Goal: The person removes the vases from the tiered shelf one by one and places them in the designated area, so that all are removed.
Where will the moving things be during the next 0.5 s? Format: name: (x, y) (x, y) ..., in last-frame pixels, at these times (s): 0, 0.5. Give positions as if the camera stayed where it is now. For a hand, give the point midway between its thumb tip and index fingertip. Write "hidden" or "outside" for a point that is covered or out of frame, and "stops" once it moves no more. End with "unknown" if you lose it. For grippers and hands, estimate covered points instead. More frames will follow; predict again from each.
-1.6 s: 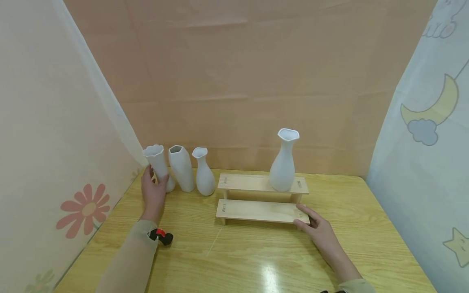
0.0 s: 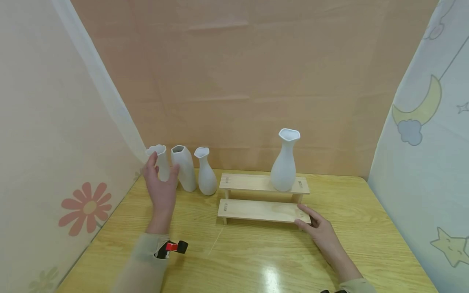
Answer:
left hand: (166, 160) (190, 157)

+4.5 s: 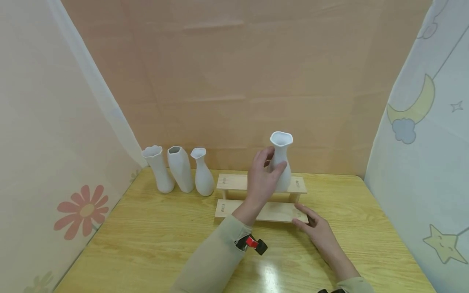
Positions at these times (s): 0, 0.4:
white bulbous vase with flared angular rim: (279, 165) (267, 169)
left hand: (286, 156) (273, 160)

